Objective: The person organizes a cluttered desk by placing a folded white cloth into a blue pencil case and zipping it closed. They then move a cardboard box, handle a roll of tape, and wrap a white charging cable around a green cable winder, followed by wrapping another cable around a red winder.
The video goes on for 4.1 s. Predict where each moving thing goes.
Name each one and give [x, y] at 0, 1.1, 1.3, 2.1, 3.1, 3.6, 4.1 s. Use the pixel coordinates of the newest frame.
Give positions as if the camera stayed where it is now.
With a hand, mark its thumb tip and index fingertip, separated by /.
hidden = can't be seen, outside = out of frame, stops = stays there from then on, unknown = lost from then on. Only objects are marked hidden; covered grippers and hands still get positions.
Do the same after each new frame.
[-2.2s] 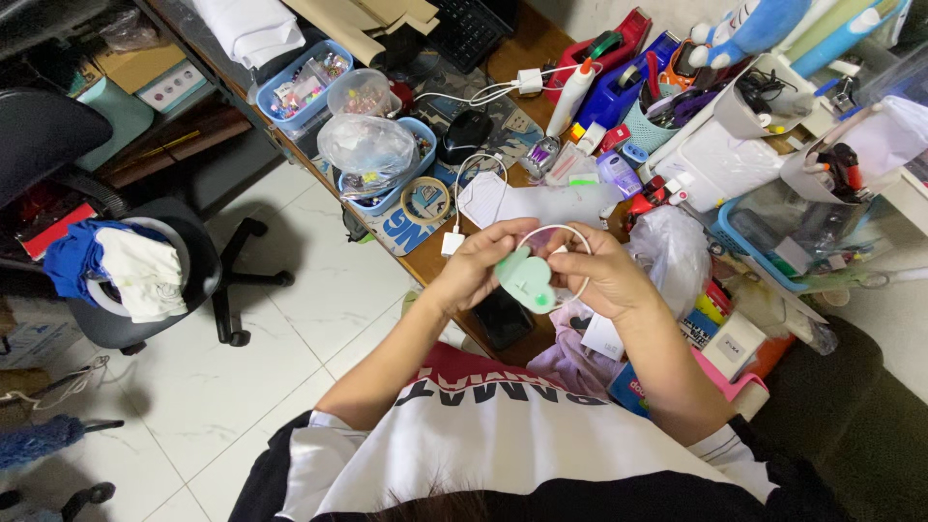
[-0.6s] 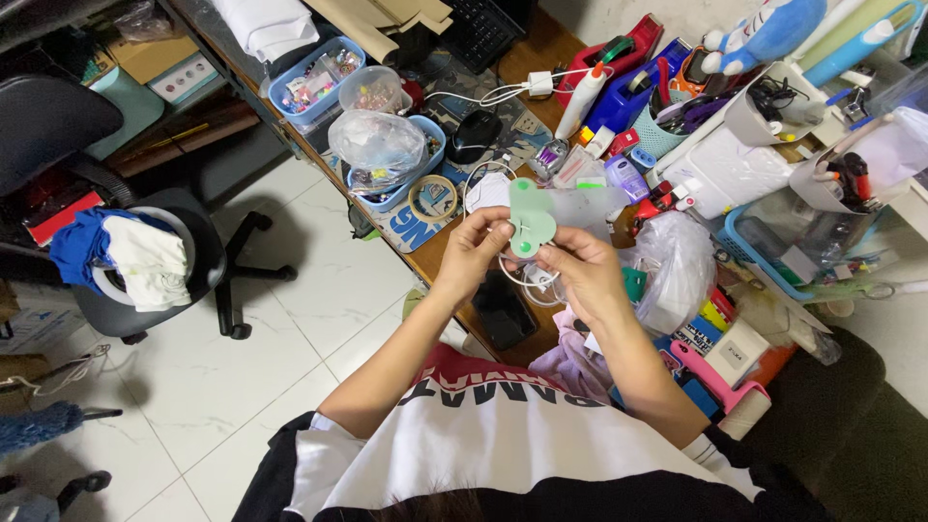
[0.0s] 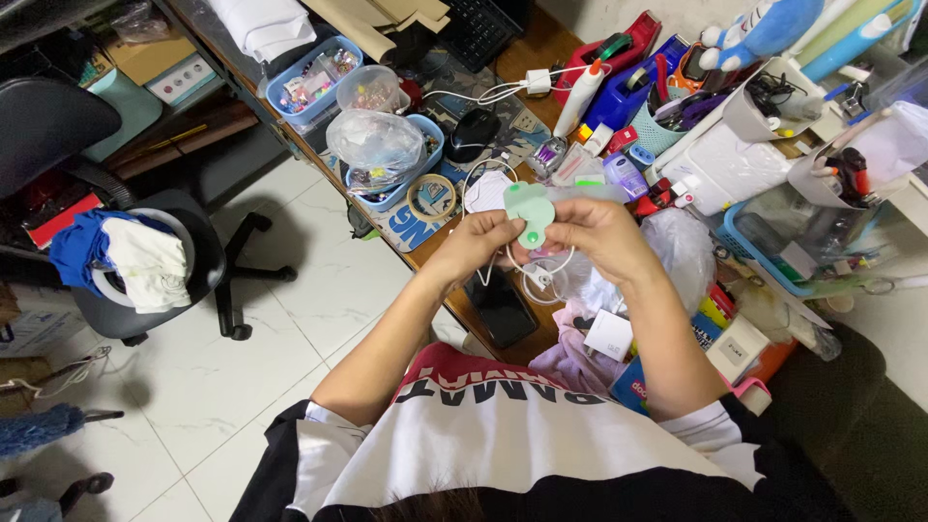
green cable winder: [529, 213] [485, 177] [470, 175] [492, 192] [524, 209] [509, 198] [486, 185]
white charger with long cable: [534, 258] [508, 197] [492, 196] [513, 225] [527, 234] [522, 224] [492, 201]
left hand: [517, 222]/[525, 237] [472, 192]/[474, 182] [458, 189]/[458, 178] [482, 210]/[480, 196] [510, 222]/[512, 208] [494, 204]/[500, 190] [476, 194]/[477, 181]
right hand: [550, 230]/[542, 217] [542, 180]/[534, 157] [486, 263]/[489, 236] [559, 218]/[547, 213] [549, 230]/[551, 216] [535, 196]/[530, 183] [528, 212]/[521, 189]

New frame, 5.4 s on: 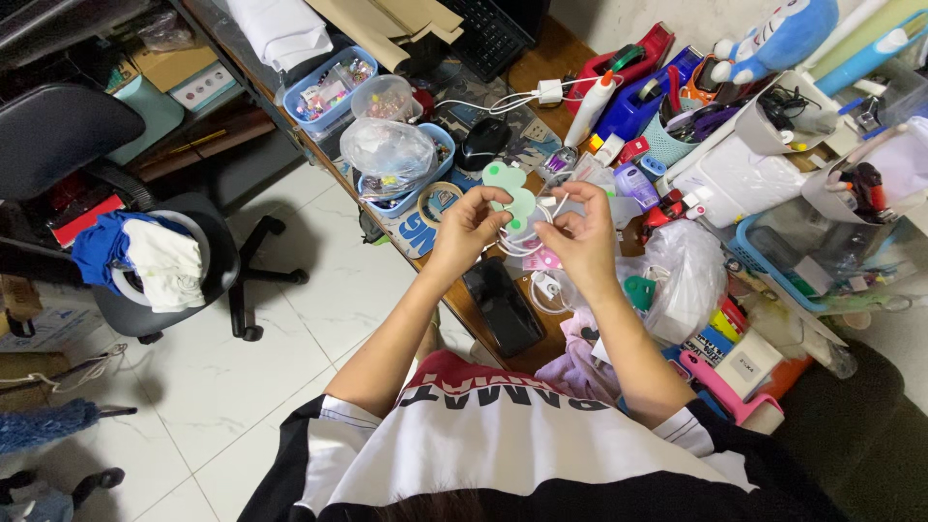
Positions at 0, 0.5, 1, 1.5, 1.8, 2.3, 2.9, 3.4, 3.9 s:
green cable winder: [512, 197] [521, 200] [525, 198] [517, 194] [495, 171] [443, 159] [498, 198] [529, 196] [530, 178]
white charger with long cable: [526, 232] [534, 238] [544, 232] [534, 222] [518, 191] [462, 197] [499, 241] [539, 241] [546, 227]
left hand: [509, 216]/[508, 203] [517, 224]/[513, 211] [521, 219]/[516, 207] [510, 204]/[504, 192] [490, 181]/[481, 170] [449, 181]/[440, 165] [489, 219]/[489, 202] [519, 217]/[513, 202] [528, 207]/[521, 189]
right hand: [537, 227]/[562, 193] [546, 234]/[556, 211] [551, 222]/[547, 204] [556, 192]/[546, 179] [500, 244]/[496, 230] [507, 225]/[501, 216] [546, 221]/[532, 215] [558, 216]/[564, 208] [571, 190]/[569, 174]

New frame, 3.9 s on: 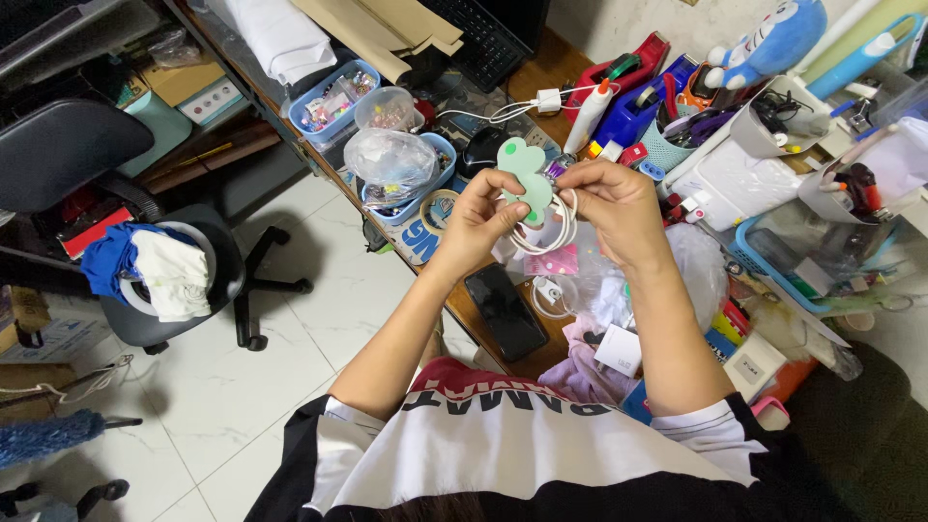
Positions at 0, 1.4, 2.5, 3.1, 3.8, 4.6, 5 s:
green cable winder: [526, 180] [515, 156] [526, 202] [533, 211] [538, 231] [529, 231] [538, 236]
white charger with long cable: [544, 228] [538, 190] [562, 196] [563, 197] [557, 212] [556, 206] [564, 200]
left hand: [525, 208]/[518, 191] [513, 180]/[502, 162] [525, 211]/[525, 186] [519, 219]/[533, 212] [507, 203]/[528, 207] [502, 198]/[513, 194] [519, 244]/[496, 196]
right hand: [567, 192]/[565, 176] [505, 271]/[507, 223] [568, 210]/[594, 173] [572, 201]/[598, 171] [567, 204]/[599, 173] [561, 204]/[590, 158] [571, 191]/[592, 159]

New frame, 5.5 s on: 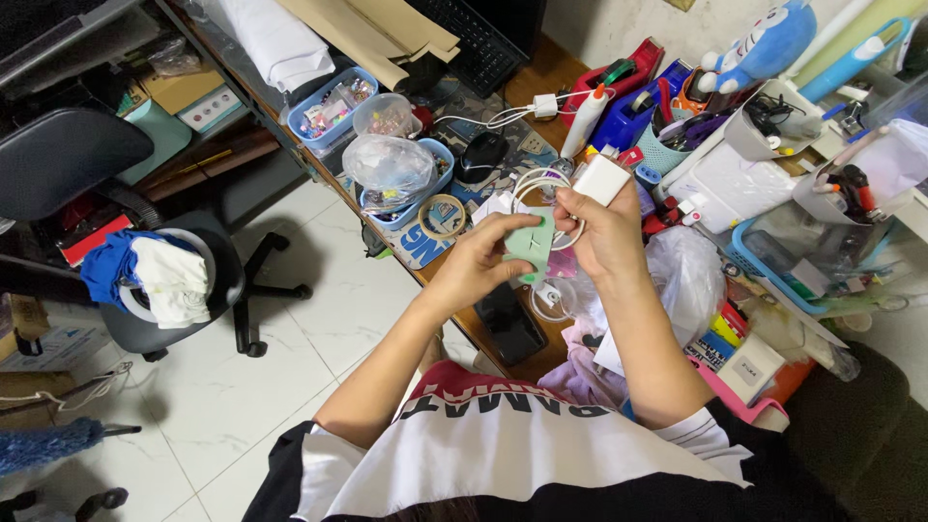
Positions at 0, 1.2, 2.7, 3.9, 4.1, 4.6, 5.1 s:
green cable winder: [531, 244] [528, 238] [509, 252] [522, 290] [527, 290] [522, 262] [536, 265]
white charger with long cable: [560, 203] [538, 202] [519, 211] [511, 253] [514, 255] [507, 253] [502, 250]
left hand: [529, 269]/[532, 220] [485, 204]/[492, 193] [510, 213]/[499, 204] [518, 215]/[517, 214] [538, 232]/[521, 220] [511, 209]/[498, 211] [505, 207]/[492, 210]
right hand: [564, 193]/[587, 164] [556, 217]/[569, 157] [538, 258]/[562, 143] [530, 283]/[529, 168] [529, 282]/[524, 173] [529, 265]/[518, 189] [542, 276]/[540, 235]

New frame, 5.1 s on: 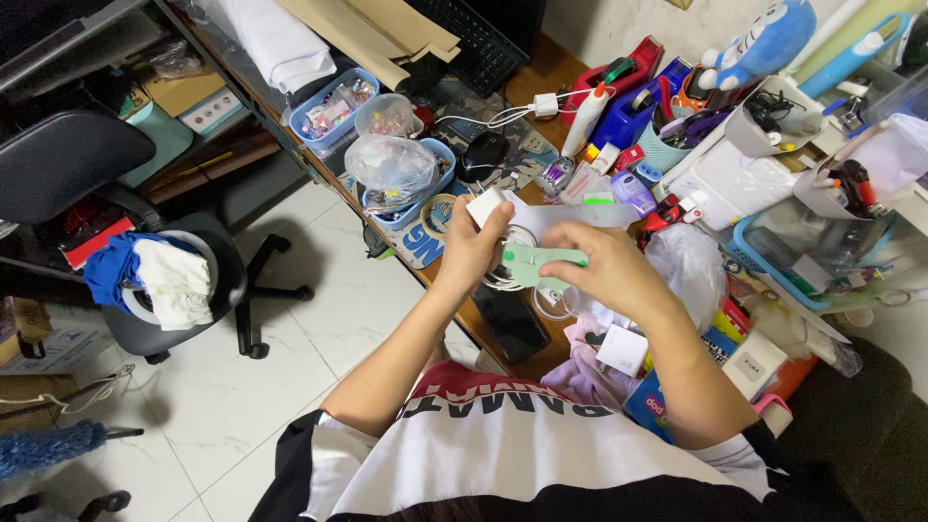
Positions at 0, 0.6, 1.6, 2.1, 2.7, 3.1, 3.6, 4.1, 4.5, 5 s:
green cable winder: [536, 264] [545, 274] [543, 268] [548, 271] [545, 274] [550, 262] [536, 255] [540, 257] [551, 242] [558, 248]
white charger with long cable: [503, 249] [507, 263] [508, 262] [510, 264] [511, 267] [514, 265] [519, 251] [524, 261] [544, 264] [549, 266]
left hand: [506, 207]/[493, 209] [521, 213]/[504, 212] [521, 205]/[505, 210] [531, 217]/[504, 210] [532, 219]/[517, 211] [533, 215]/[517, 207] [530, 208]/[507, 200] [541, 206]/[515, 198] [538, 230]/[521, 205] [542, 231]/[524, 212]
right hand: [543, 275]/[541, 234] [554, 264]/[535, 240] [550, 268]/[548, 240] [558, 275]/[569, 266] [555, 262]/[552, 248] [549, 253]/[566, 203] [534, 264]/[543, 227] [547, 246]/[549, 219] [565, 232]/[565, 230] [565, 231]/[565, 234]

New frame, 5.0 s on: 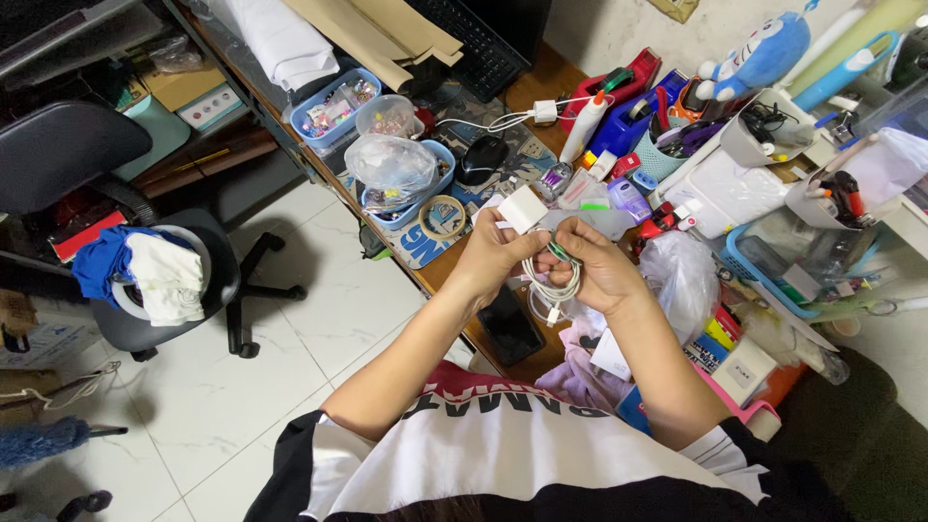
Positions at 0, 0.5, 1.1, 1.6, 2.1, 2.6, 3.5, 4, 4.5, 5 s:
green cable winder: [557, 251] [562, 244] [557, 253] [543, 254] [501, 271] [460, 251] [471, 234] stops
white charger with long cable: [548, 268] [546, 260] [538, 262] [527, 264] [486, 281] [458, 267] [470, 248] [477, 242] stops
small white charger with cable: hidden hidden hidden hidden hidden hidden [516, 100] [501, 28] [505, 82] [552, 152]
red cable winder: [426, 119] [426, 119] [426, 119] [426, 119] [426, 119] [426, 119] [426, 119] [461, 98] [485, 210] [507, 315]
left hand: [543, 233]/[525, 214] [546, 257]/[519, 215] [540, 253]/[515, 210] [528, 263]/[507, 216] [480, 267]/[472, 245] [429, 257]/[438, 260] [444, 277]/[445, 276] [439, 269]/[437, 262] [457, 200]/[459, 168] [500, 280]/[521, 285]
right hand: [565, 233]/[564, 236] [555, 242]/[569, 226] [556, 241]/[557, 224] [536, 251]/[545, 233] [499, 283]/[494, 268] [491, 243]/[486, 228] [534, 100]/[533, 82] [526, 42]/outside [600, 56]/outside [583, 152]/[581, 117]

